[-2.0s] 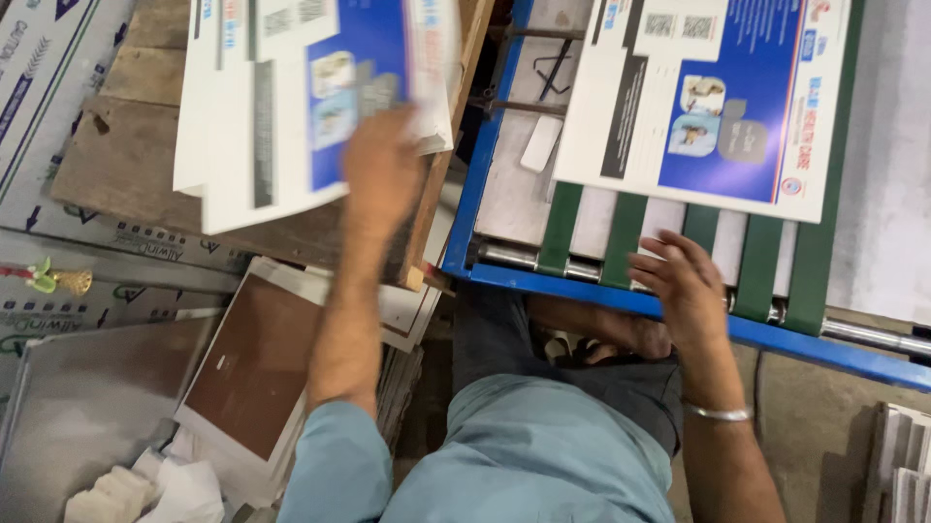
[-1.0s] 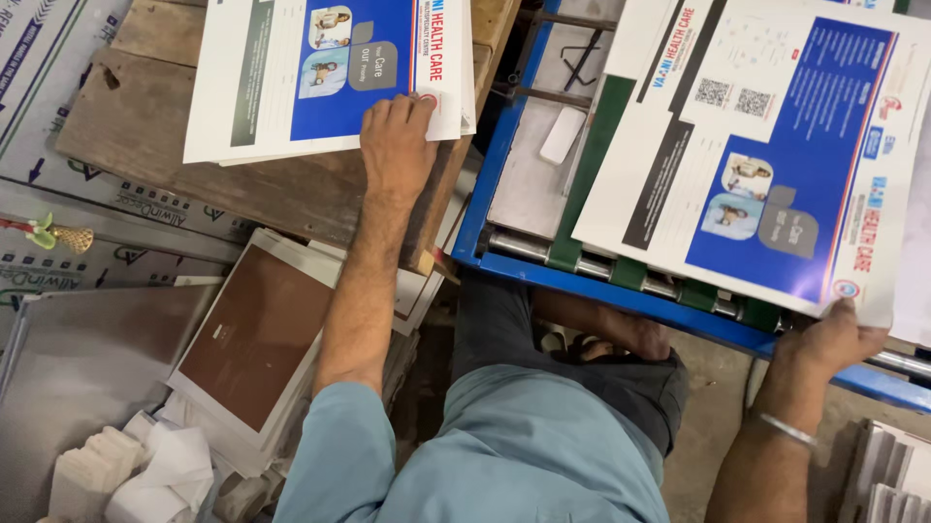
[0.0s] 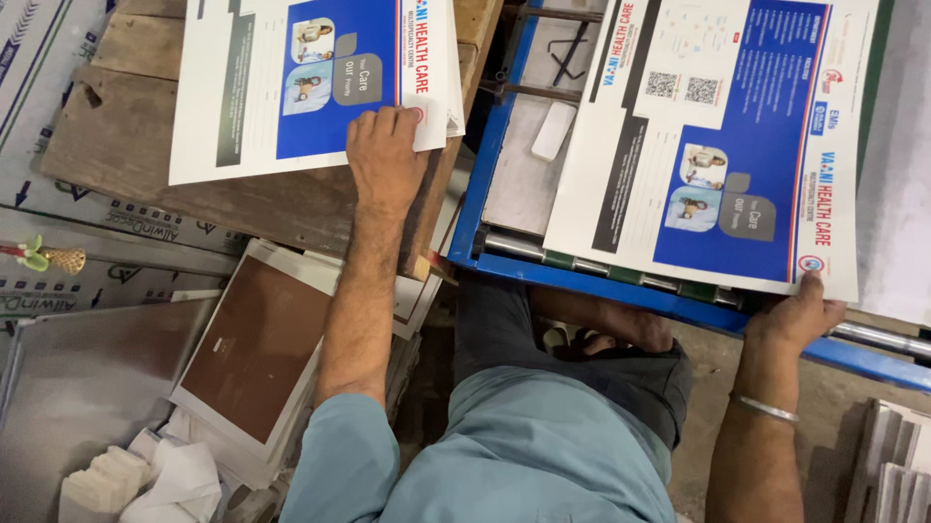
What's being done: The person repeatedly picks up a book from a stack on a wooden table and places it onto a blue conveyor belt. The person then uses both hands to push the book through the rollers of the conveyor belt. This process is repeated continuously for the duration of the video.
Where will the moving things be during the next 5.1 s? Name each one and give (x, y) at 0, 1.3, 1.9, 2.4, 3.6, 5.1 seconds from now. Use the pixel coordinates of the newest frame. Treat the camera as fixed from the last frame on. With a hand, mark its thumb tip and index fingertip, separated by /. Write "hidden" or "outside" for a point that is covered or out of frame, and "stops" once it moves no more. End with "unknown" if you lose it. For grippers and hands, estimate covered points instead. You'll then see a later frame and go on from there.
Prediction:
printed health care sheet: (716, 123) (844, 61) (844, 61) hidden hidden hidden
printed health care sheet: (313, 58) (670, 104) (717, 178) (711, 176) (744, 60) hidden
printed health care sheet: hidden (309, 74) (317, 70) (318, 58) (327, 37) (711, 171)
printed health care sheet: hidden hidden hidden hidden (446, 66) (317, 47)
left hand: (429, 136)/(416, 117) (464, 157)/(436, 104) (441, 132)/(420, 100) (434, 131)/(422, 107) (414, 104)/(415, 80) (428, 129)/(413, 102)
right hand: (813, 270)/(817, 258) (772, 240)/(795, 216) (791, 327)/(812, 308) (780, 318)/(802, 303) (682, 238)/(670, 222) (790, 316)/(804, 297)

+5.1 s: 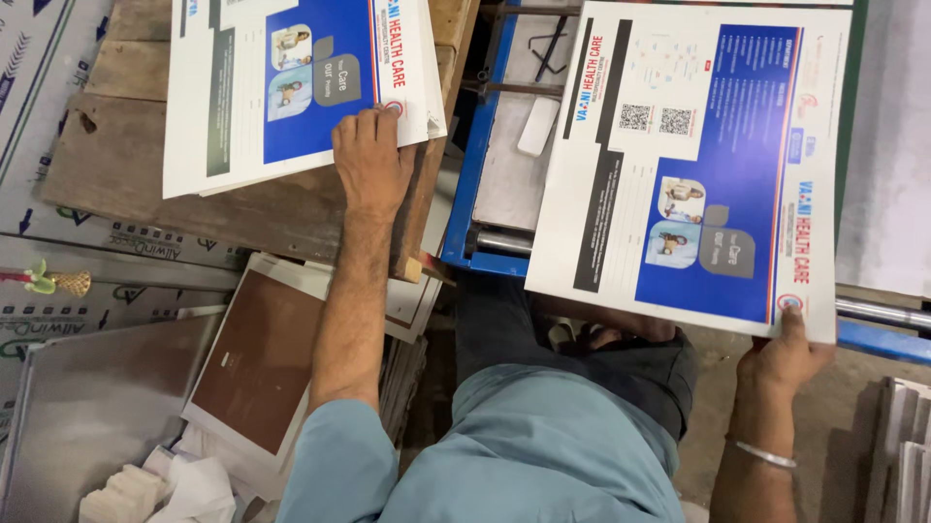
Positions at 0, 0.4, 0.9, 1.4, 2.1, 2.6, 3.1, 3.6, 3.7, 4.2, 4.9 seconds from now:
printed health care sheet: (695, 163) (707, 113) (720, 63) (720, 63) (720, 63) (720, 63) hidden hidden hidden hidden hidden
printed health care sheet: (298, 61) (294, 55) (300, 53) (427, 86) (716, 101) (666, 175) (689, 132) (704, 99) (705, 53) stops
printed health care sheet: hidden hidden hidden (219, 70) (289, 59) (287, 63) (288, 64) (287, 57) (290, 57) (286, 62) (430, 112)
left hand: (413, 136)/(396, 109) (414, 133)/(398, 111) (413, 138)/(391, 103) (552, 217)/(544, 163) (405, 134)/(395, 102) (413, 131)/(391, 98) (423, 137)/(391, 104) (421, 138)/(393, 105) (417, 138)/(395, 110) (378, 122)/(374, 101) (517, 207)/(484, 143)
right hand: (790, 304)/(805, 284) (801, 237)/(810, 223) (750, 258)/(742, 249) (590, 217)/(571, 197) (830, 225)/(850, 207) (782, 329)/(798, 307) (799, 254)/(820, 254) (790, 217)/(780, 204) (780, 229)/(779, 223) (666, 247)/(655, 234) (655, 211)/(625, 215)

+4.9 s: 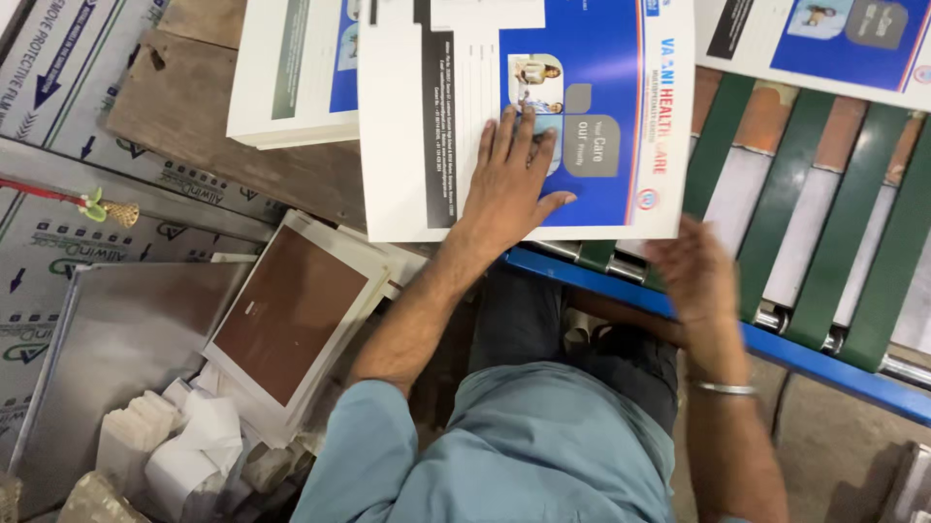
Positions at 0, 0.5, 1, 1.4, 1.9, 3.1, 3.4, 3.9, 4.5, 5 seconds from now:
printed health care sheet: (524, 84) (570, 87) (785, 150) (795, 82) outside outside outside hidden hidden hidden
printed health care sheet: (298, 58) (298, 58) (385, 20) (376, 19) (363, 16) (792, 175) (770, 192) (786, 112) (819, 48) (819, 48)
printed health care sheet: hidden hidden hidden hidden hidden (365, 23) (369, 23) (368, 12) (351, 15) (527, 75)
left hand: (571, 199)/(549, 131) (582, 203)/(561, 139) (472, 120)/(469, 88) (466, 121)/(465, 98) (432, 116)/(440, 75) (471, 119)/(468, 84) (477, 116)/(458, 76) (476, 122)/(459, 78) (427, 98)/(422, 74) (600, 243)/(598, 175)
right hand: (710, 222)/(677, 223) (715, 236)/(728, 223) (876, 321)/(920, 336) (890, 228)/(895, 221) (799, 257)/(784, 250) (849, 341)/(873, 327) (824, 356)/(846, 339) (851, 251)/(869, 246) (756, 255)/(746, 244) (652, 200)/(652, 180)

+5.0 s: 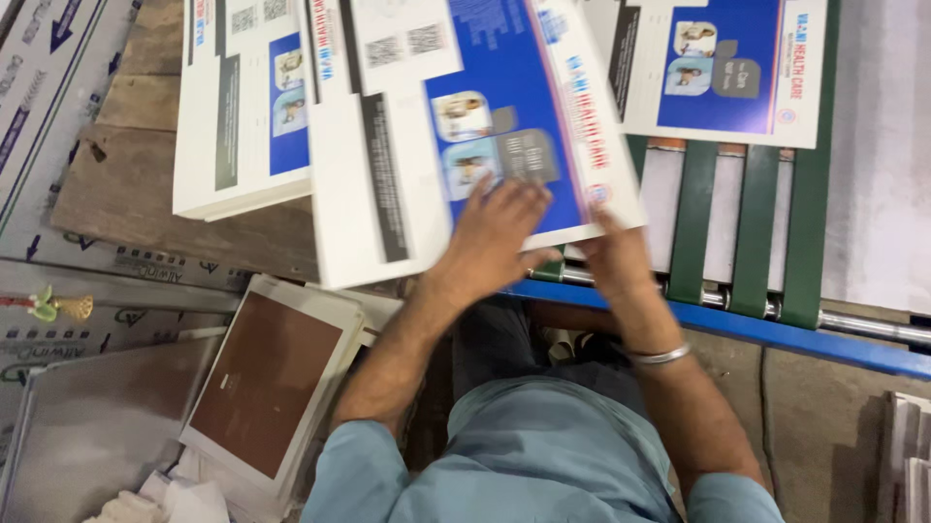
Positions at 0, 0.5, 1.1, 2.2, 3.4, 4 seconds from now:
printed health care sheet: (465, 109) (721, 130) (689, 191) (705, 79) stops
printed health care sheet: (247, 87) (308, 71) (308, 83) (297, 86) (723, 143) (697, 164)
left hand: (555, 257)/(544, 193) (413, 169)/(400, 136) (421, 164)/(397, 140) (392, 162)/(389, 132) (413, 155)/(406, 131) (411, 159)/(401, 126)
right hand: (599, 210)/(597, 191) (803, 241)/(828, 233) (777, 330)/(796, 311) (733, 255)/(722, 246) (814, 276)/(842, 274) (782, 293)/(798, 280)

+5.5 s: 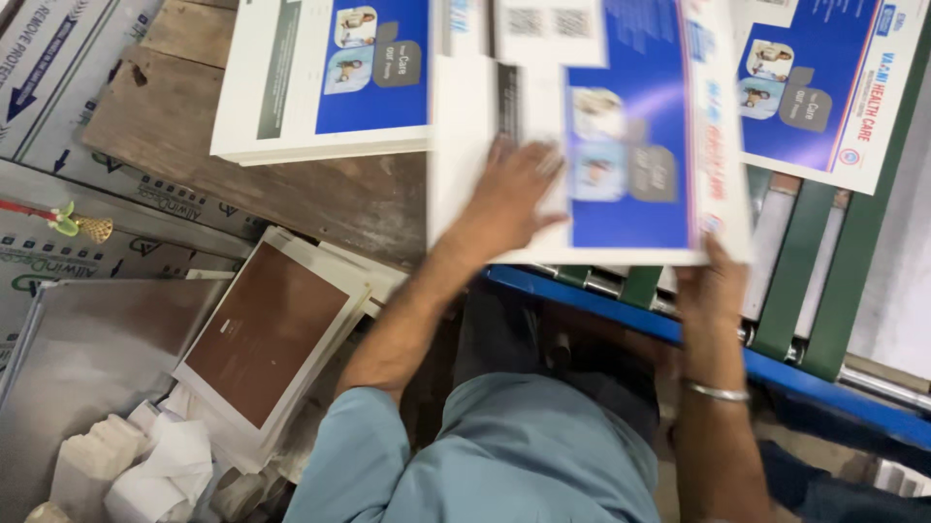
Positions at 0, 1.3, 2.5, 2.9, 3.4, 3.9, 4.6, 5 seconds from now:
printed health care sheet: (589, 94) (747, 164) (812, 67) (812, 67) (812, 67) (812, 67) hidden hidden
printed health care sheet: (327, 51) (358, 38) (436, 64) (593, 120) (782, 158) (746, 170) (764, 97) (807, 63)
printed health care sheet: hidden hidden (253, 55) (253, 55) (360, 44) (358, 38) (358, 39) (333, 35)
left hand: (565, 220)/(562, 159) (466, 132)/(452, 95) (529, 192)/(532, 147) (552, 224)/(537, 148) (454, 130)/(453, 107) (465, 136)/(452, 104) (463, 137)/(447, 99) (413, 93)/(413, 70)
right hand: (711, 225)/(717, 200) (827, 314)/(846, 308) (633, 255)/(618, 230) (725, 235)/(734, 211) (866, 306)/(886, 290) (822, 335)/(839, 318) (826, 259)/(815, 246) (756, 259)/(748, 247)

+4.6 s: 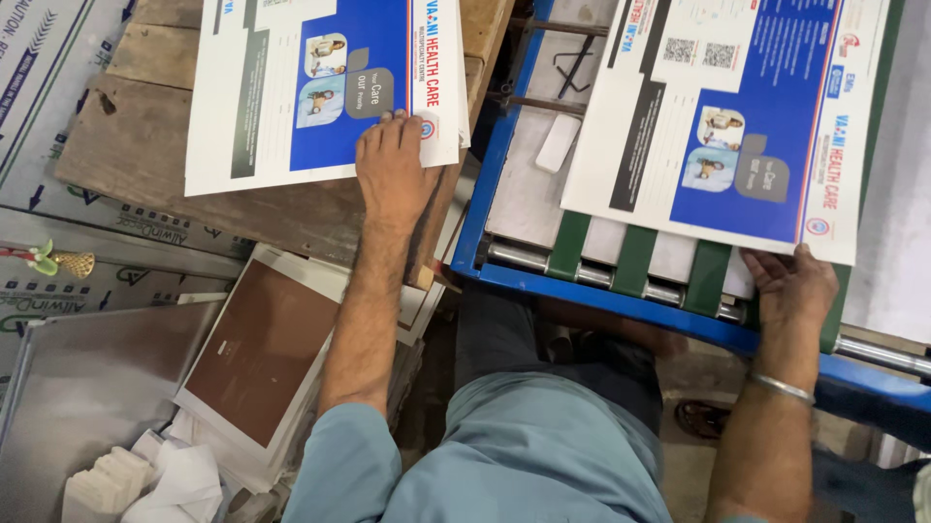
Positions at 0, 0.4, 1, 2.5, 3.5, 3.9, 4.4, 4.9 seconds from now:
printed health care sheet: (727, 102) (757, 77) (757, 77) hidden hidden hidden hidden hidden
printed health care sheet: (327, 65) (302, 63) (591, 115) (715, 122) (762, 10) stops
printed health care sheet: hidden (433, 93) (433, 93) (317, 71) (655, 116) (741, 157) (710, 204) (716, 156)
printed health care sheet: hidden hidden hidden hidden (316, 90) (315, 93) (320, 75) (323, 60)
left hand: (440, 152)/(421, 116) (386, 114)/(384, 91) (518, 210)/(504, 152) (425, 153)/(422, 124) (493, 162)/(463, 100) (443, 140)/(435, 111) (444, 142)/(418, 106) (445, 146)/(422, 118)
right hand: (806, 248)/(795, 236) (737, 254)/(729, 242) (717, 234)/(735, 210) (791, 264)/(786, 250) (757, 250)/(774, 228) (831, 299)/(851, 284) (785, 359)/(805, 340) (799, 291)/(816, 277)

